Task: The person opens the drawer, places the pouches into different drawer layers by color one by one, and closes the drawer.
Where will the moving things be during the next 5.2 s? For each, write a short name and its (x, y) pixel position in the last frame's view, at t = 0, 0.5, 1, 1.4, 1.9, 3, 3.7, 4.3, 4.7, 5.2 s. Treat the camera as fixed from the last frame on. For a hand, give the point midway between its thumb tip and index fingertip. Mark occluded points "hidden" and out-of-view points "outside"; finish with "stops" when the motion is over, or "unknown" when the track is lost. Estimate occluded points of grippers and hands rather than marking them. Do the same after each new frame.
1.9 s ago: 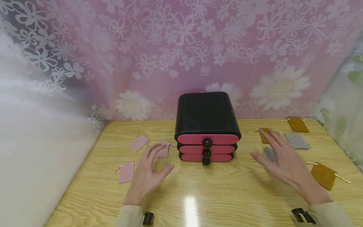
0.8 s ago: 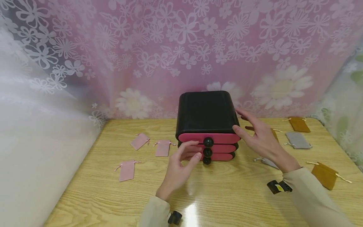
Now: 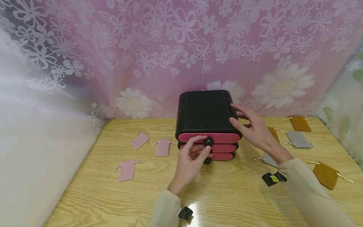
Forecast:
pink drawer with black knob: (209, 137) (209, 138) (209, 142) (210, 145) (211, 148) (211, 150) (211, 150) (211, 150) stops
left hand: (212, 143) (212, 144) (213, 151) (213, 156) (214, 162) (203, 162) (178, 153) (184, 157) (182, 159) (168, 145)

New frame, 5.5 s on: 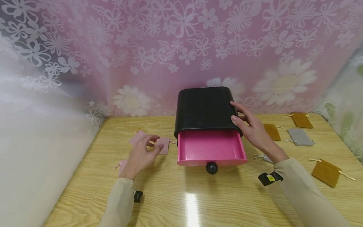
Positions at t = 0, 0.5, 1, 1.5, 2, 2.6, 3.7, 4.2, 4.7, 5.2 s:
pink drawstring pouch: (163, 146) (163, 146) (163, 146) (162, 147) (161, 148) (160, 143) (170, 132) (191, 136) (200, 141) (204, 146)
left hand: (165, 141) (165, 139) (166, 141) (165, 143) (162, 142) (158, 138) (161, 132) (182, 135) (193, 136) (200, 139)

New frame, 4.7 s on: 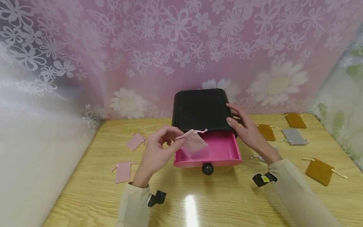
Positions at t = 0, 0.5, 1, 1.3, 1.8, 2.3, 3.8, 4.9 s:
pink drawstring pouch: (194, 142) (198, 147) (196, 150) stops
left hand: (188, 138) (195, 140) (196, 142) (194, 140) (191, 139) (184, 137) (151, 131) (142, 136)

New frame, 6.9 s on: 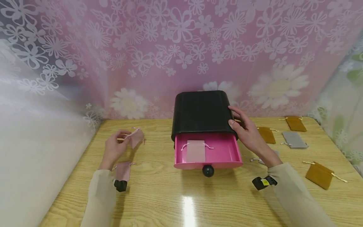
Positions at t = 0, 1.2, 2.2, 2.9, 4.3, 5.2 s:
pink drawstring pouch: (136, 138) (141, 129) (162, 129) (180, 135) (199, 148) (198, 149)
left hand: (135, 135) (139, 128) (158, 128) (176, 134) (196, 143) (196, 145)

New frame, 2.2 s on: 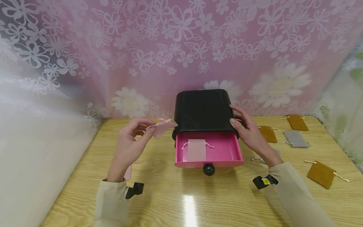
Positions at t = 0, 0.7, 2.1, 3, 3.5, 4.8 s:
pink drawstring pouch: (163, 128) (181, 134) (200, 147) (199, 148) stops
left hand: (158, 127) (176, 133) (197, 142) (197, 144) (195, 143) (174, 135)

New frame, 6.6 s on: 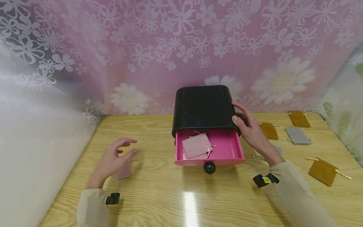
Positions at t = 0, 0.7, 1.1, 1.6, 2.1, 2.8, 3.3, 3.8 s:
pink drawstring pouch: (124, 170) (124, 170) (124, 170) (124, 170) (125, 167) (131, 165) (138, 160) (143, 155)
left hand: (141, 146) (134, 154) (131, 160) (131, 163) (130, 162) (130, 158) (135, 152) (137, 147)

